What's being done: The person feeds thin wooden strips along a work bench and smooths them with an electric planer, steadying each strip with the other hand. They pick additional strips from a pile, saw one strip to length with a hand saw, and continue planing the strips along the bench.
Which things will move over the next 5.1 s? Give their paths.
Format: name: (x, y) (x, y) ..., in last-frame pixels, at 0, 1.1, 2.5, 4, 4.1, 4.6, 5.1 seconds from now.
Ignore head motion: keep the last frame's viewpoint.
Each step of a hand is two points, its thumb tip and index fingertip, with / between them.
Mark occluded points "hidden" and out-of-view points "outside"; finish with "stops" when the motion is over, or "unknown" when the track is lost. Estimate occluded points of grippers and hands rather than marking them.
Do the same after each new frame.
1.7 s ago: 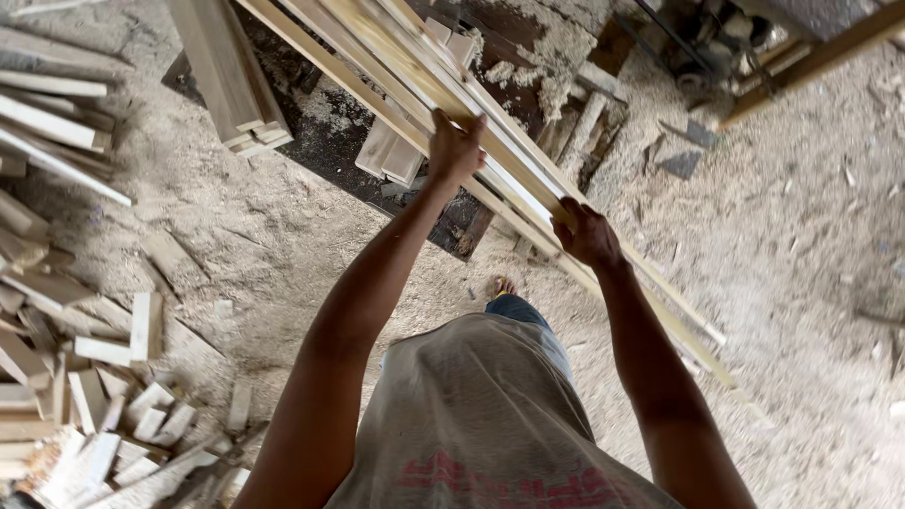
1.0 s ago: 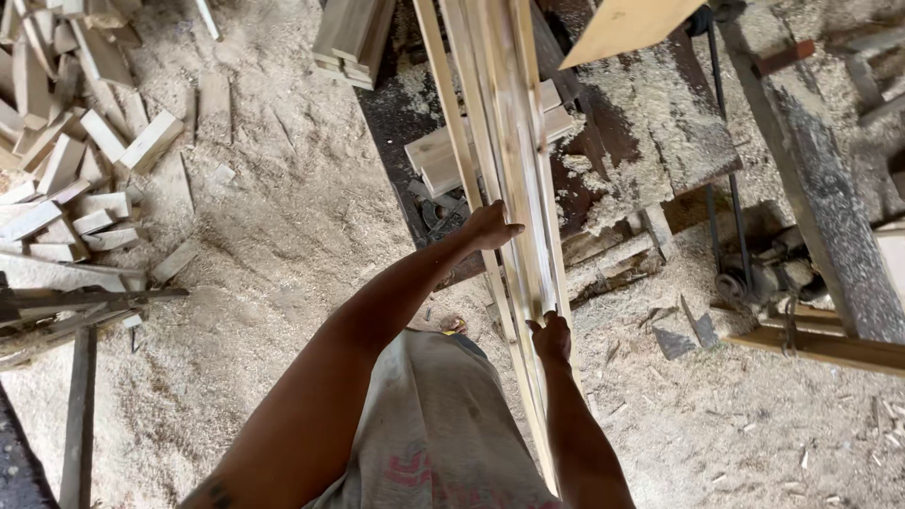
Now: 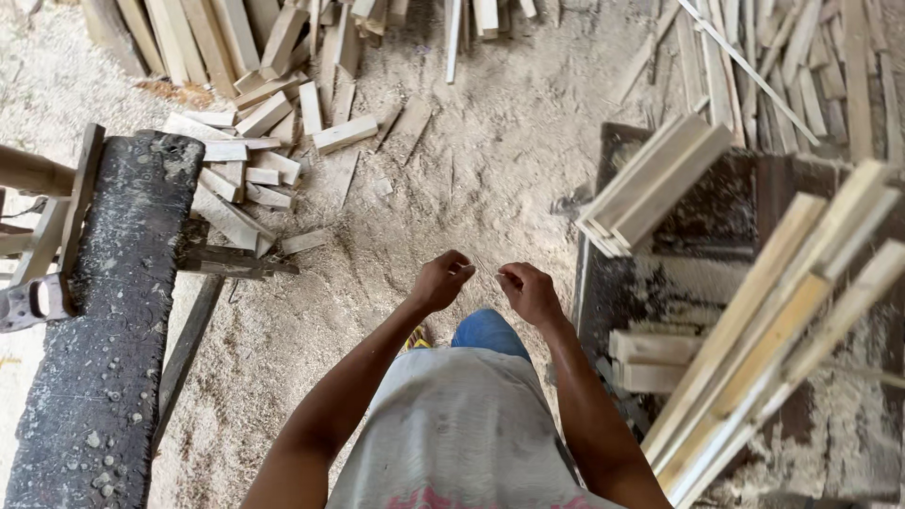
long thin wooden strip: hidden outside outside (277, 313) (265, 359) (175, 445) (122, 437)
left hand: (472, 270)/(465, 265) (323, 46)/(314, 61) (391, 16)/(388, 22) (276, 347)/(276, 354) (260, 410)/(255, 416) (254, 442)/(228, 484) (141, 427)/(114, 458)
right hand: (502, 278)/(503, 272) (377, 48)/(380, 51) outside (294, 201)/(274, 199) (288, 251)/(281, 245) (221, 382)/(220, 365) (170, 368)/(166, 350)

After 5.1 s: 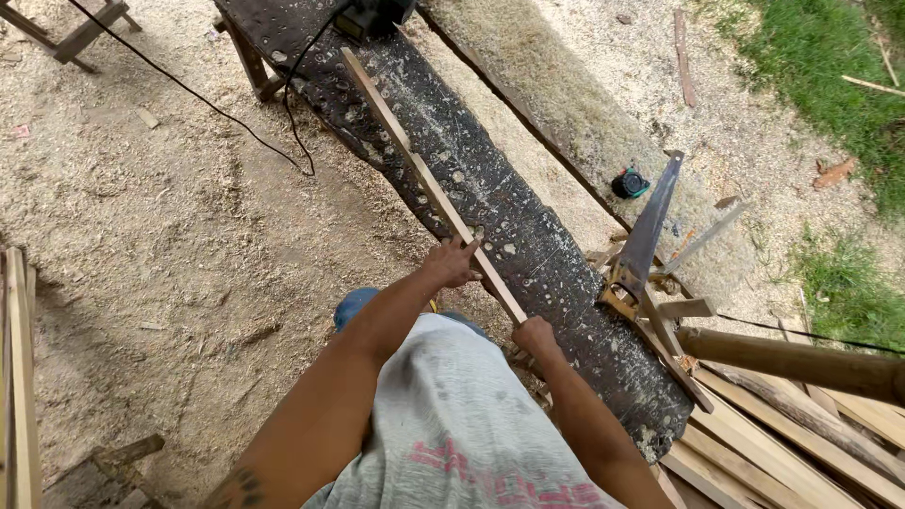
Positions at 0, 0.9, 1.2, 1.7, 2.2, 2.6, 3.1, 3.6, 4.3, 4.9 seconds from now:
long thin wooden strip: (488, 271) (331, 87) (342, 103) (321, 70) (328, 77) (424, 212) (424, 212) (424, 212) (501, 282) (520, 314)
dark electric hand planer: (376, 14) (376, 14) (376, 14) (376, 14) (393, 8) (438, 98) (525, 327) (539, 453) (603, 445) (652, 463)
left hand: (483, 275)/(478, 234) (349, 114)/(326, 86) (351, 115)/(336, 97) (309, 77)/(304, 67) (334, 102)/(330, 93) (359, 136)/(351, 140) (454, 268)/(442, 265) (541, 347)/(515, 348) (561, 332)/(551, 345) (560, 355)/(532, 325)
right hand: (506, 326)/(520, 328) (393, 155)/(397, 144) (402, 165)/(410, 156) (344, 99)/(362, 95) outside (445, 56)/(441, 70) (529, 299)/(521, 325) (570, 446)/(541, 462) (616, 455)/(611, 463) (670, 495)/(669, 492)

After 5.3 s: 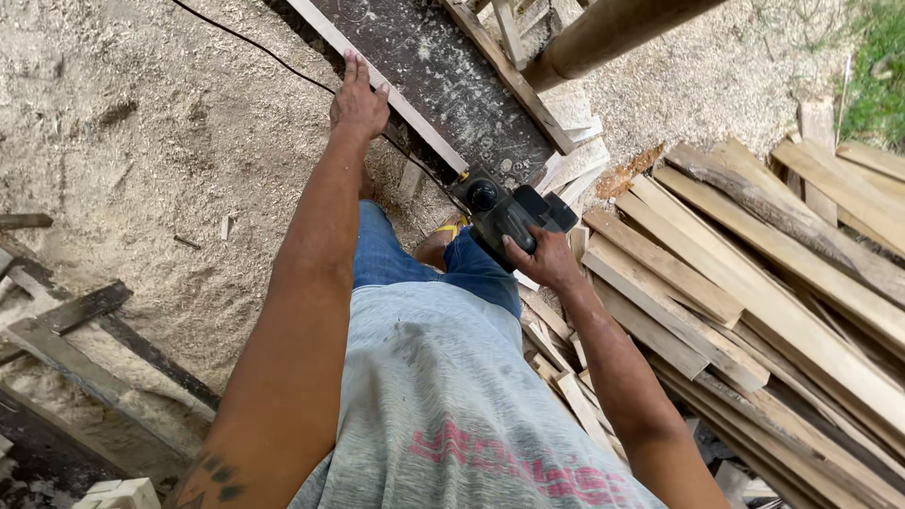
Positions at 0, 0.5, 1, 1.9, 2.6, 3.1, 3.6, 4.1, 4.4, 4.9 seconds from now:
long thin wooden strip: (353, 59) (343, 42) outside outside outside outside outside outside outside outside
dark electric hand planer: (511, 221) (475, 181) (462, 161) (373, 57) (396, 76) (415, 103) (369, 60) outside outside (334, 6)
left hand: (390, 80)/(356, 49) (393, 80)/(365, 52) outside outside outside outside outside outside outside outside
right hand: (506, 241)/(524, 246) (466, 198)/(487, 201) (447, 172)/(468, 177) (347, 56)/(380, 75) (369, 78)/(404, 96) (391, 110)/(422, 123) (338, 61)/(368, 82) outside/(300, 0) outside outside/(334, 5)

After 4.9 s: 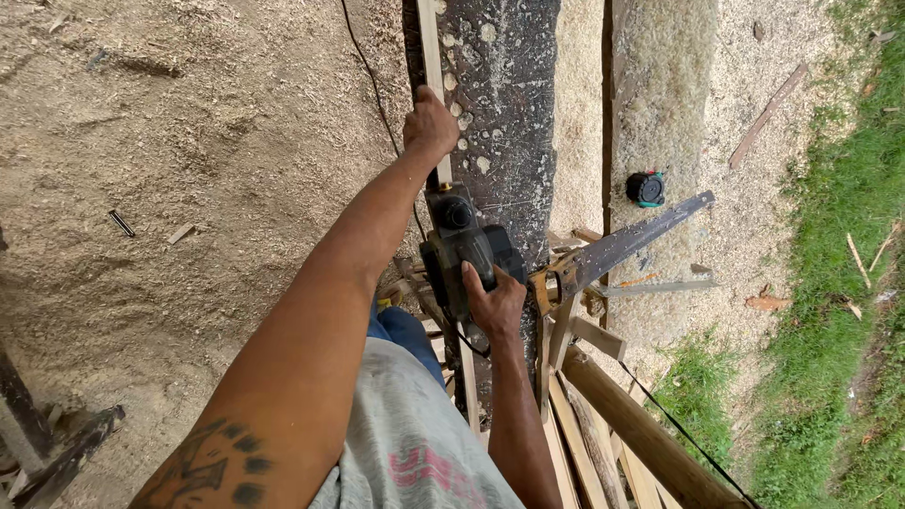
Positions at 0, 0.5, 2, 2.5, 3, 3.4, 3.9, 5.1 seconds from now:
long thin wooden strip: (437, 106) (441, 151) (443, 130) (438, 127) (439, 121) (448, 136) (451, 150) (453, 162)
dark electric hand planer: (467, 254) (509, 332) (482, 337) (488, 333) (485, 326) (488, 331) (492, 359) (483, 316)
left hand: (439, 113)/(425, 96) (445, 170)/(427, 155) (452, 151)/(429, 133) (448, 154)/(426, 132) (446, 149)/(427, 132) (454, 151)/(435, 139) (465, 168)/(443, 154) (461, 140)/(429, 107)
right hand: (466, 264)/(476, 276) (510, 342)/(514, 346) (481, 351)/(490, 350) (486, 347)/(493, 348) (482, 342)/(490, 345) (483, 345)/(488, 352) (486, 368)/(492, 374) (477, 330)/(480, 337)

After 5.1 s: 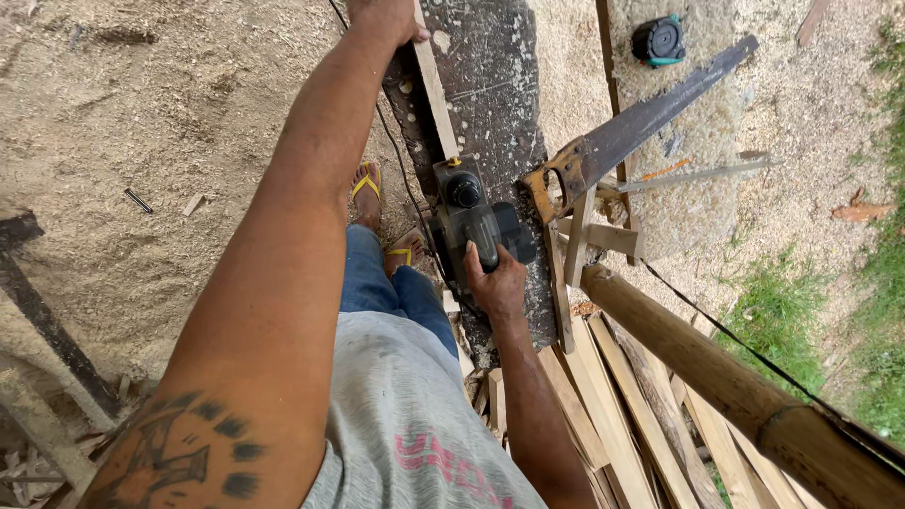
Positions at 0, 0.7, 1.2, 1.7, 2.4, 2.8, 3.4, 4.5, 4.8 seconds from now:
long thin wooden strip: (427, 64) (423, 37) outside outside outside outside outside outside outside
dark electric hand planer: (477, 229) (461, 158) (442, 69) (441, 58) outside outside outside outside outside
left hand: (430, 34)/outside outside outside outside outside outside outside outside outside
right hand: (468, 244)/(478, 255) (450, 169)/(462, 189) (431, 81)/(447, 109) (424, 64)/(446, 87) outside outside outside outside outside

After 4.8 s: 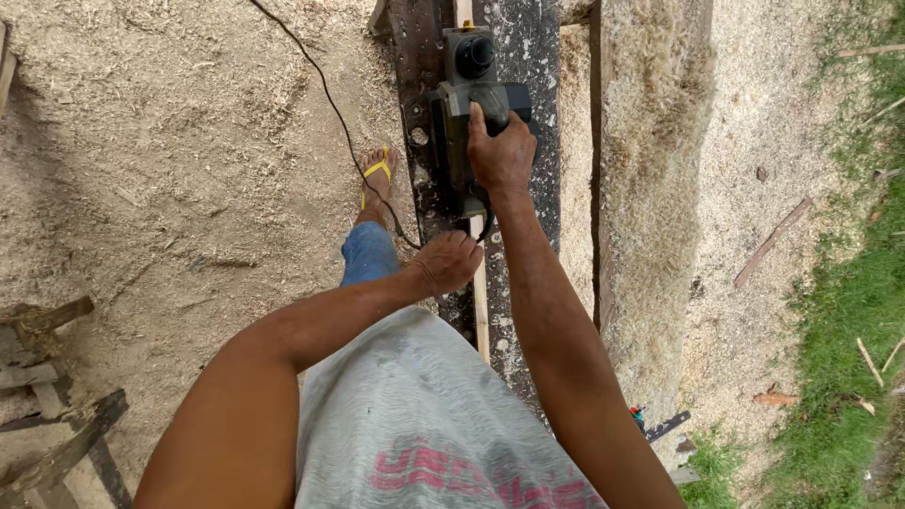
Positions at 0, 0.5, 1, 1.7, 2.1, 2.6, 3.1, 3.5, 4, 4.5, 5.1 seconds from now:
long thin wooden strip: (478, 254) (480, 239) (480, 210) (484, 232) (481, 193) (481, 157) (484, 131) (499, 408) stops
dark electric hand planer: (478, 110) (480, 90) (480, 21) (483, 105) (483, 31) outside outside (487, 43) (526, 270) (483, 487) outside
left hand: (471, 267)/(470, 262) (475, 276)/(486, 278) (476, 229)/(505, 206) (478, 292)/(494, 290) (491, 254)/(510, 232) (478, 219)/(492, 226) (489, 221)/(500, 227) (403, 103)/(391, 95) (547, 222)/(538, 181) (520, 451)/(520, 426) outside
right hand: (472, 107)/(487, 124) (478, 88)/(488, 110) (479, 2)/(488, 29) (485, 106)/(493, 129) (482, 19)/(487, 50) outside outside (493, 19)/(502, 57) (508, 281)/(517, 292) (485, 500)/(479, 496) outside

